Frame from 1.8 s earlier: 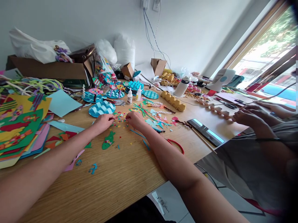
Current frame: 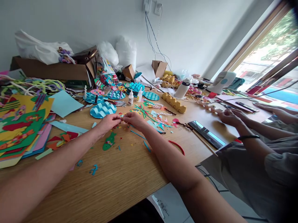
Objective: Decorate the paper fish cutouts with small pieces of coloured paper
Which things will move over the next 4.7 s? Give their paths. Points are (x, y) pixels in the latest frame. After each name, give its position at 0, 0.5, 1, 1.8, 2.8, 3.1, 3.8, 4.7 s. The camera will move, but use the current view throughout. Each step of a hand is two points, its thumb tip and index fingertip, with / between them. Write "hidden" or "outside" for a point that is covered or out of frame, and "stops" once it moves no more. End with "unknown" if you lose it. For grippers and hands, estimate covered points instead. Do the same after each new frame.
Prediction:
tiny orange paper piece: hidden hidden hidden hidden (117, 125) (117, 126) (117, 129) (116, 133)
left hand: (123, 121)/(123, 121) (124, 121)/(122, 122) (122, 122)/(121, 123) (120, 123)/(118, 124) (119, 127)/(117, 128) (118, 128)/(117, 129) (118, 130)/(116, 132) (106, 142)/(106, 143)
right hand: (121, 118)/(123, 120) (122, 119)/(124, 121) (123, 119)/(124, 122) (126, 122)/(125, 121) (119, 125)/(118, 126) (119, 125)/(119, 127) (120, 129)/(120, 131) (117, 134)/(119, 135)

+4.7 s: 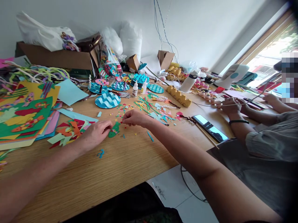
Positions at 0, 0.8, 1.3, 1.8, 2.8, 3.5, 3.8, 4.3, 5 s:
left hand: (111, 130)/(112, 131) (113, 127)/(114, 126) (117, 125)/(116, 127) (116, 128)/(116, 131) (109, 130)/(113, 133) (107, 132)/(113, 133) stops
right hand: (122, 123)/(124, 124) (117, 126)/(118, 128) (119, 123)/(120, 124) (120, 126)/(120, 129) (119, 129)/(119, 131) stops

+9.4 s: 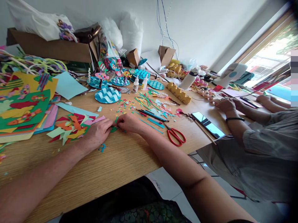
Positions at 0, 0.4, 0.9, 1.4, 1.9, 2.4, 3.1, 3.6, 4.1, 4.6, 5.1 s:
left hand: (111, 126)/(114, 128) (110, 127)/(115, 129) (111, 127)/(114, 129) (110, 128)/(114, 130) (111, 128)/(114, 130) (111, 127)/(115, 129) (118, 127)/(121, 128) (138, 139)/(147, 136) (139, 133)/(147, 130) (122, 127)/(130, 124) (127, 132)/(134, 130)
right hand: (120, 125)/(116, 127) (120, 123)/(118, 125) (121, 122)/(118, 124) (120, 123)/(116, 126) (120, 123)/(117, 126) (122, 121)/(118, 122) (124, 115)/(121, 116) (124, 112)/(122, 113) (126, 111)/(131, 114) (129, 110)/(129, 107) (128, 110)/(128, 110)

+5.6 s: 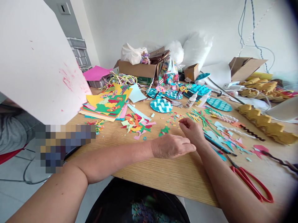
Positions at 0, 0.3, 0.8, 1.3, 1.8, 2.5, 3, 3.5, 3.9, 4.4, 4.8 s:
red-handled scissors: (246, 178) (246, 178) (246, 178) (246, 178) (246, 178) (246, 178) (243, 177) (244, 177) (246, 172) (208, 158) (211, 159)
left hand: (187, 150)/(190, 151) (166, 123)/(172, 124) (162, 121)/(167, 123) (164, 121)/(167, 120) (167, 106)/(170, 104) (169, 126)/(168, 129) (152, 129)/(151, 131) (159, 131)/(158, 133) (169, 129)/(166, 131) (167, 119)/(164, 120) (168, 124)/(165, 125)
right hand: (180, 124)/(179, 124) (186, 123)/(182, 123) (196, 122)/(191, 121) (192, 124)/(187, 123) (194, 121)/(188, 122) (221, 153)/(221, 157) (246, 178)/(245, 182) (249, 180)/(252, 183) (248, 175)/(245, 163) (208, 160)/(207, 154) (211, 159)/(210, 151)

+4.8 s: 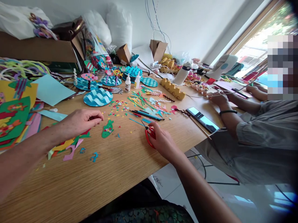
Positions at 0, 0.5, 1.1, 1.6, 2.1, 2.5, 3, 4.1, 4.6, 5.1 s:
red-handled scissors: (149, 133) (153, 131) (159, 124) (167, 120) (172, 116) (164, 109) (171, 112) (164, 148) (161, 149) (159, 148)
short narrow blue paper strip: (145, 133) (145, 133) (135, 136) (139, 138) (139, 136) (139, 136) (139, 136) (139, 136) (139, 136) hidden
tapered blue paper scrap: hidden hidden hidden hidden hidden hidden (161, 111) (137, 122) (139, 125) (140, 128)
left hand: (103, 121)/(103, 122) (127, 131)/(130, 124) (133, 135)/(133, 139) (136, 134)/(137, 139) (131, 137)/(132, 142) (130, 136)/(132, 140) (130, 131)/(132, 131) (137, 124)/(133, 125) (139, 129)/(136, 128) (141, 131)/(138, 133)
right hand: (150, 134)/(148, 127) (147, 136)/(146, 125) (154, 128)/(153, 118) (166, 125)/(165, 114) (168, 118)/(167, 111) (161, 113)/(161, 107) (164, 114)/(164, 107) (149, 143)/(145, 144) (146, 142)/(143, 142) (145, 139)/(144, 144)

